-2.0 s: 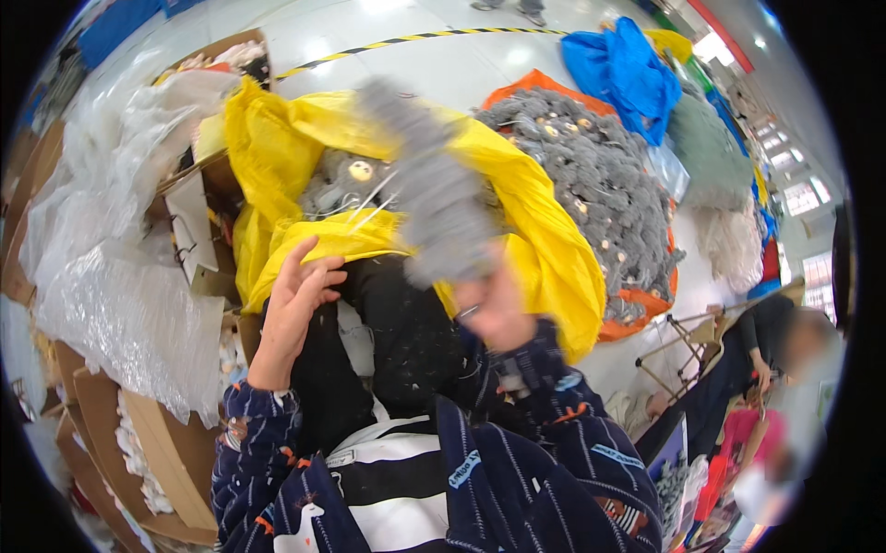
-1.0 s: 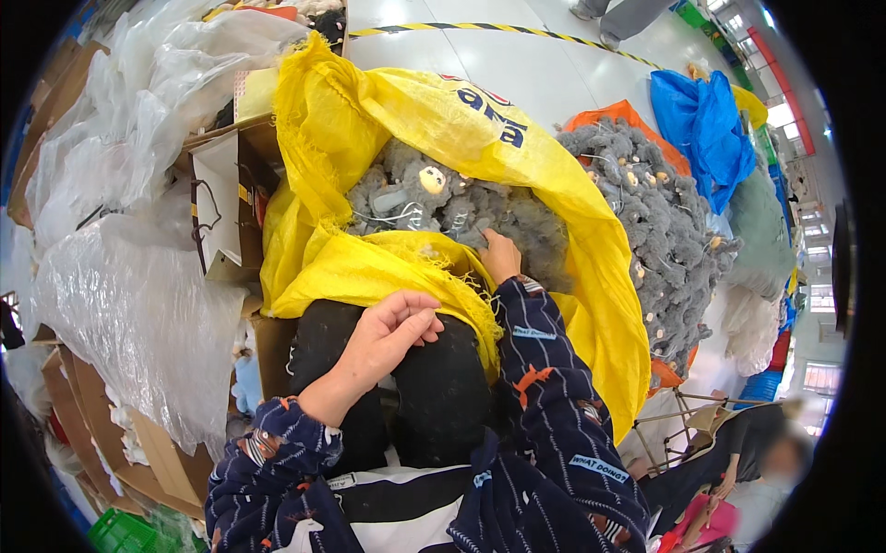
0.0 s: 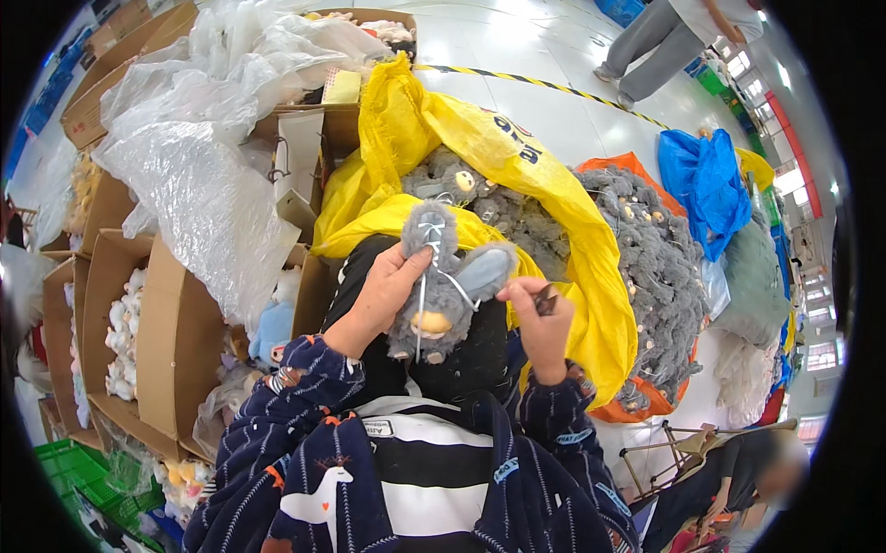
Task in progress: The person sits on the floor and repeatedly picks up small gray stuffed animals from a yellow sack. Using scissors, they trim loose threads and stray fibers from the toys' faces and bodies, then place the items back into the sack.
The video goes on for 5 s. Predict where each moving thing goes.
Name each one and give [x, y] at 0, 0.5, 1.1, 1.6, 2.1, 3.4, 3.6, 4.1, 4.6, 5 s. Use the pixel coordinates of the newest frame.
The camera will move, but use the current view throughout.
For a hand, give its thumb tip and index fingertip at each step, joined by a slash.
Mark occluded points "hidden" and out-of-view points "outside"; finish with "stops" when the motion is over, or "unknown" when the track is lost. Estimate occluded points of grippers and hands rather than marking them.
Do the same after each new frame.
gray plush bunny doll: [439, 288] [441, 296] [436, 297] [443, 304] [451, 298] [420, 229] [438, 234] [432, 237] [446, 239] [705, 232]
small thread-snip scissors: [544, 300] [507, 274] [500, 275] [507, 274] [513, 265] [468, 320] [496, 296] [508, 291] [519, 287] [606, 279]
left hand: [431, 253]/[444, 249] [422, 237]/[436, 226] [402, 244]/[399, 216] [412, 277]/[419, 278] [425, 347]/[429, 321] [430, 255]/[423, 225] [449, 276]/[432, 229] [436, 261]/[437, 238] [433, 270]/[426, 234] [429, 238]/[430, 218]
right hand: [504, 287]/[505, 278] [473, 271]/[472, 261] [468, 272]/[467, 263] [474, 273]/[471, 267] [489, 256]/[479, 247] [456, 314]/[462, 296] [458, 306]/[478, 275] [441, 320]/[461, 288] [496, 286]/[495, 270] [629, 248]/[625, 242]

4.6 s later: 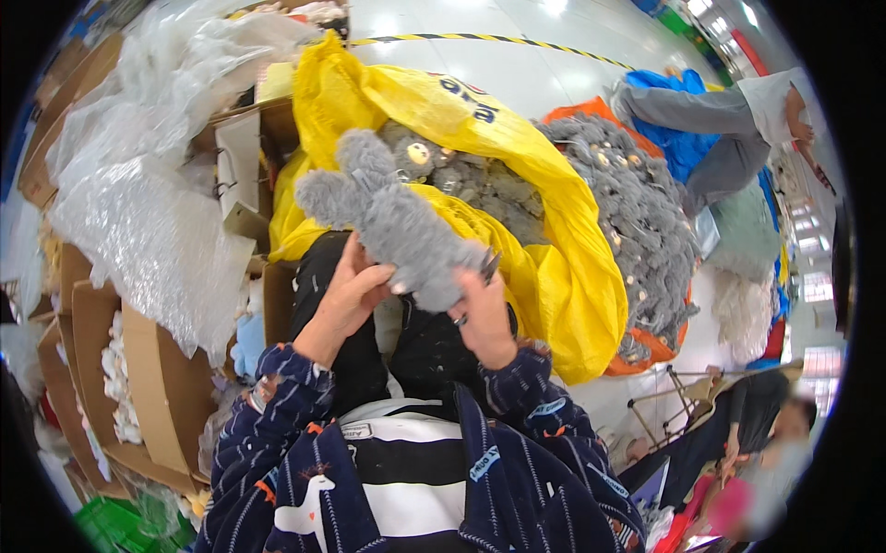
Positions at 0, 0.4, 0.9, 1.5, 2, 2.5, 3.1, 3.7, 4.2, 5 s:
gray plush bunny doll: [399, 228] [694, 182] hidden hidden hidden hidden hidden hidden hidden hidden
gray plush bunny doll: [410, 157] [410, 157] [410, 157] [402, 152] [402, 162] [433, 127] [391, 320] [429, 344] [423, 329] [432, 304]
small thread-snip scissors: [489, 268] [588, 241] [443, 174] hidden hidden hidden [416, 345] hidden hidden hidden
left hand: [387, 267]/[378, 224] [379, 231]/[378, 208] [404, 250]/[411, 240] [403, 260]/[413, 249] [410, 251]/[420, 243] [404, 248]/[410, 234] [377, 310]/[388, 300] [419, 320]/[422, 300] [436, 352]/[424, 297] [434, 335]/[418, 287]
right hand: [462, 271]/[459, 253] [610, 205]/[604, 198] [435, 177]/[437, 168] [421, 172]/[414, 148] [411, 187]/[403, 169] [475, 123]/[477, 124] [397, 344]/[409, 331] [450, 308]/[453, 286] [454, 295]/[461, 268] [481, 274]/[480, 267]

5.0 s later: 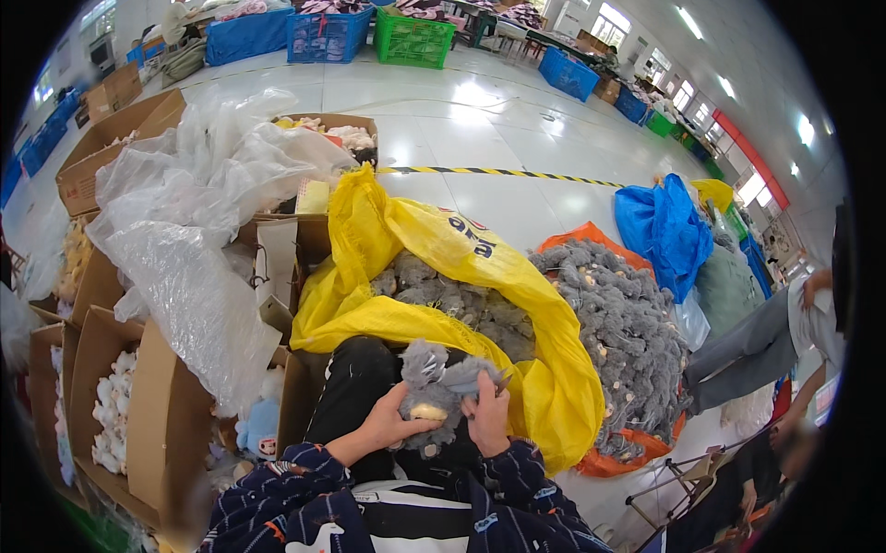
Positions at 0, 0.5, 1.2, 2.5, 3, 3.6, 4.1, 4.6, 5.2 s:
gray plush bunny doll: [436, 394] [424, 378] [426, 356] [406, 333] [385, 342] [413, 345] [657, 330] hidden hidden
gray plush bunny doll: hidden hidden hidden hidden hidden hidden hidden [449, 310] [460, 273]
small thread-snip scissors: hidden hidden [452, 400] [429, 411] [466, 388] hidden hidden hidden [505, 318]
left hand: [435, 424]/[424, 386] [419, 420]/[408, 367] [421, 397]/[426, 375] [393, 365]/[394, 339] [385, 370]/[393, 352] [399, 371]/[404, 354] [397, 340]/[401, 325] [419, 366]/[427, 358] [419, 353]/[418, 326]
right hand: [476, 376]/[475, 373] [428, 411]/[443, 371] [441, 399]/[448, 391] [425, 410]/[422, 397] [442, 393]/[445, 375] [461, 378]/[456, 371] [542, 323]/[537, 321] [451, 315]/[458, 312] [476, 317]/[483, 308]

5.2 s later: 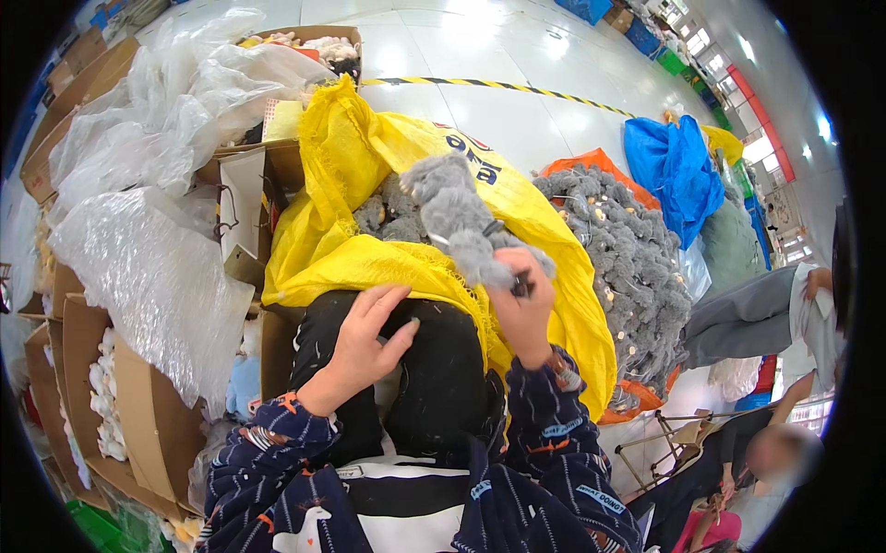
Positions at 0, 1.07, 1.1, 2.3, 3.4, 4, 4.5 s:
gray plush bunny doll: [464, 221] [417, 349] [411, 347] [419, 343] [414, 368] stops
small thread-snip scissors: [521, 283] [474, 366] [468, 374] [471, 354] [450, 378] [451, 374] [449, 369]
left hand: [412, 326]/[409, 293] [422, 404]/[427, 381] [419, 398]/[423, 374] [427, 380]/[403, 325] [412, 352]/[417, 341] stops
right hand: [483, 279]/[493, 269] [452, 367]/[458, 348] [448, 378]/[456, 358] [454, 359]/[457, 337] [450, 387]/[451, 368] [449, 385]/[450, 368] [444, 381]/[446, 363]

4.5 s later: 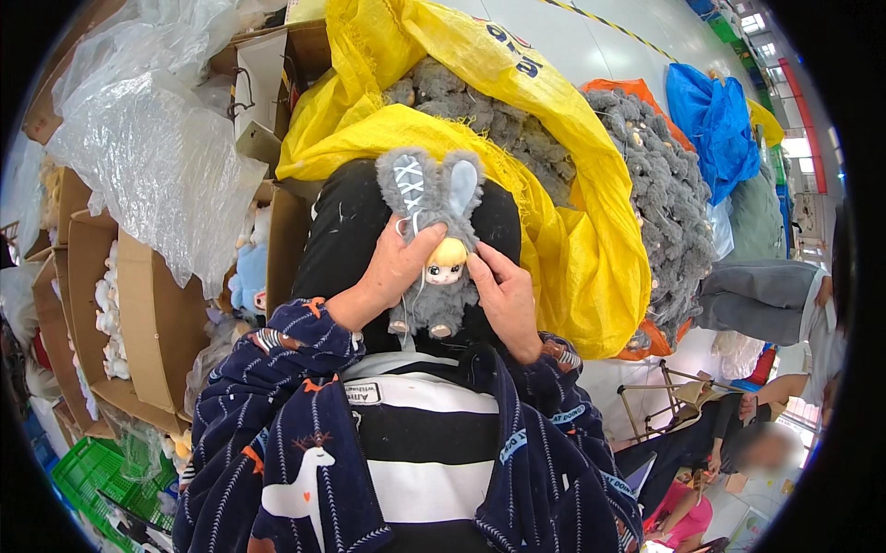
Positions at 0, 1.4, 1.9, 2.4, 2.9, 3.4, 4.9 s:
gray plush bunny doll: [436, 246] [439, 256] [444, 262] [446, 263] [454, 270] [449, 269] [446, 268]
small thread-snip scissors: [478, 250] [480, 260] [487, 253] [485, 274] [496, 246] [483, 286] [494, 279]
left hand: [438, 228]/[441, 216] [441, 236]/[444, 224] [443, 240]/[447, 227] [444, 243]/[447, 229] [454, 258]/[451, 235] [448, 250]/[452, 239] [446, 245]/[451, 233]
right hand: [472, 262]/[474, 245] [476, 272]/[477, 257] [485, 269]/[485, 251] [481, 286]/[486, 267] [487, 258]/[487, 243] [485, 296]/[490, 275] [484, 283]/[490, 260]

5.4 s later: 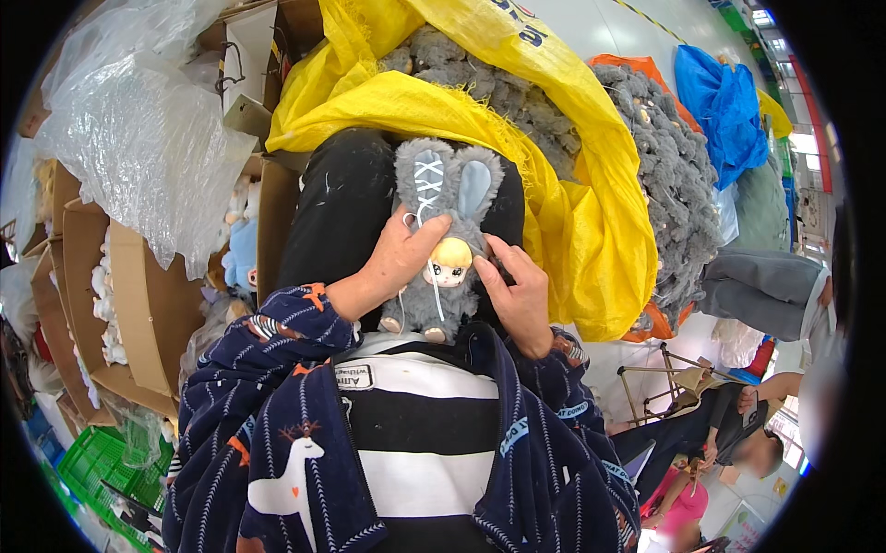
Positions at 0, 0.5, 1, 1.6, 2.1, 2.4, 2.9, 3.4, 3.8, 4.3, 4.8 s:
small thread-snip scissors: [491, 257] [496, 224] [477, 247] [487, 250] [472, 237] [484, 252] [481, 253] [488, 257] [487, 255] [464, 229] [481, 255]
right hand: [480, 264]/[487, 240] [486, 243]/[486, 224] [480, 267]/[485, 244] [483, 261]/[487, 242] [473, 255]/[475, 232] [484, 263]/[483, 243] [475, 262]/[482, 241] [480, 267]/[483, 244] [482, 266]/[487, 245] [467, 245]/[471, 224] [484, 273]/[490, 251]

